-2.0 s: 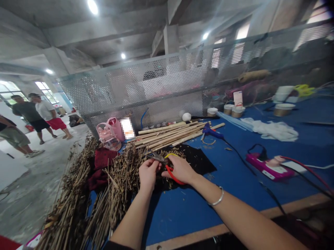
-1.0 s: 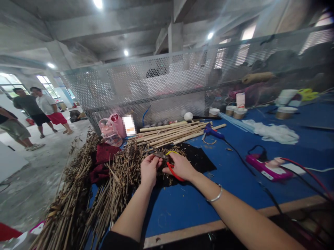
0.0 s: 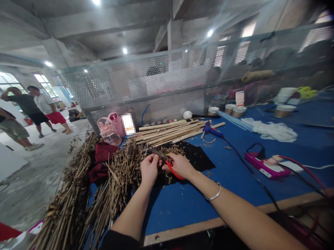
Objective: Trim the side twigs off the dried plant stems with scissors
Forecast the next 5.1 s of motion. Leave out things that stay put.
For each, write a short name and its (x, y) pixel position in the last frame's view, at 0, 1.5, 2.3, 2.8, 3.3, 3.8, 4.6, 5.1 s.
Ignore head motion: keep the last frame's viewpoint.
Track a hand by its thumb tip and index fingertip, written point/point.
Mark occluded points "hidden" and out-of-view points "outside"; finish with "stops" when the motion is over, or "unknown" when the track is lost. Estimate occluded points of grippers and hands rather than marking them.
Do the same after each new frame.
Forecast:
scissors with red and yellow handles: (167, 160) (175, 153) (180, 149) (185, 146) (189, 145) (190, 145) (187, 146) (185, 147)
left hand: (159, 154)/(160, 157) (147, 160)/(146, 154) (157, 162)/(158, 149) (165, 165)/(169, 156) (165, 163)/(165, 153) (161, 156)/(164, 158) (160, 155)/(160, 147) (168, 159)/(169, 170)
right hand: (163, 167)/(169, 163) (170, 157)/(175, 157) (172, 151)/(177, 151) (174, 148)/(180, 148) (178, 147)/(183, 146) (178, 145)/(183, 145) (175, 147)/(181, 146) (172, 150)/(177, 150)

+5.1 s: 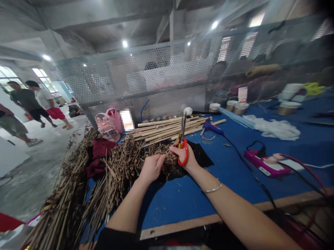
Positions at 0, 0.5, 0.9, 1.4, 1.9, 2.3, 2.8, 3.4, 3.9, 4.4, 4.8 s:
scissors with red and yellow handles: (183, 144) (183, 143) (187, 141) (184, 143) (184, 143) (181, 144) (170, 158) (177, 156) (178, 158) (179, 160) (178, 160)
short dried plant stem: hidden (166, 169) (171, 164) (171, 173) (169, 173) (171, 166) stops
left hand: (165, 156)/(166, 167) (161, 153)/(161, 162) (144, 145)/(154, 143) (155, 150)/(157, 150) (159, 169)/(158, 174) (160, 159)/(158, 162) (158, 153)/(157, 154) (156, 155)/(158, 155) (159, 159)/(160, 162) stops
right hand: (169, 147)/(175, 147) (173, 146)/(178, 145) (177, 144)/(182, 143) (173, 146)/(178, 144) (173, 146)/(177, 145) (177, 147)/(183, 147) (164, 163)/(169, 158) (168, 161)/(178, 163) (170, 158)/(182, 167) (171, 156)/(180, 169) (169, 157)/(180, 169)

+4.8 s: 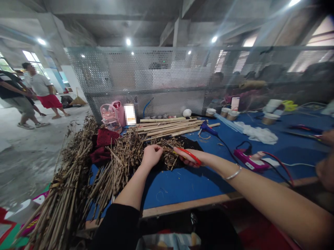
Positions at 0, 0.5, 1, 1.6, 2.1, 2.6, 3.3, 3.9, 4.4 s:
scissors with red and yellow handles: (181, 151) (181, 152) (187, 158) (184, 157) (184, 156) (183, 157) (186, 155) (200, 149) (180, 132)
left hand: (162, 149)/(163, 151) (162, 149)/(163, 150) (162, 146)/(161, 148) (164, 149)/(165, 151) (161, 147)/(162, 149) (161, 147)/(162, 148) (164, 148)/(163, 144) (171, 160)/(171, 161) (160, 145)/(162, 143)
right hand: (173, 147)/(182, 160) (173, 148)/(182, 159) (179, 151)/(186, 166) (177, 150)/(184, 164) (177, 150)/(183, 165) (176, 150)/(182, 165) (181, 147)/(185, 161) (201, 141)/(195, 152) (170, 136)/(174, 137)

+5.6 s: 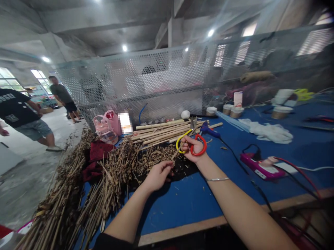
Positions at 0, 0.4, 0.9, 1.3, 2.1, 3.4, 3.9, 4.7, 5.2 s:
scissors with red and yellow handles: (192, 140) (184, 143) (172, 151) (178, 146) (180, 146) (168, 157) stops
short dried plant stem: (175, 158) (174, 164) (171, 178) (175, 182) (164, 173) (167, 181) (167, 179) stops
left hand: (172, 168)/(175, 164) (168, 162)/(170, 162) (174, 172)/(164, 154) (178, 177)/(173, 165) (165, 163)/(166, 162) (164, 159)/(159, 151) (166, 160)/(161, 151) (165, 160)/(158, 149) (165, 161)/(158, 149)
right hand: (184, 137)/(186, 139) (177, 145)/(179, 146) (165, 157)/(167, 157) (169, 150)/(172, 150) (168, 149)/(173, 148) (161, 161)/(166, 157) (161, 162)/(167, 157) stops

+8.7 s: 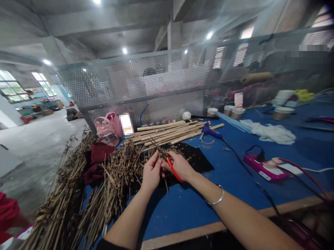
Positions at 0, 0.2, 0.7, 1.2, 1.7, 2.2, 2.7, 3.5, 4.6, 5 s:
left hand: (163, 159)/(160, 149) (164, 159)/(159, 149) (163, 159)/(161, 153) (164, 159)/(163, 155) (162, 158)/(162, 153) (162, 158)/(163, 156) (160, 158)/(160, 153) (160, 158)/(159, 155) (161, 158)/(163, 156) (163, 160)/(165, 157)

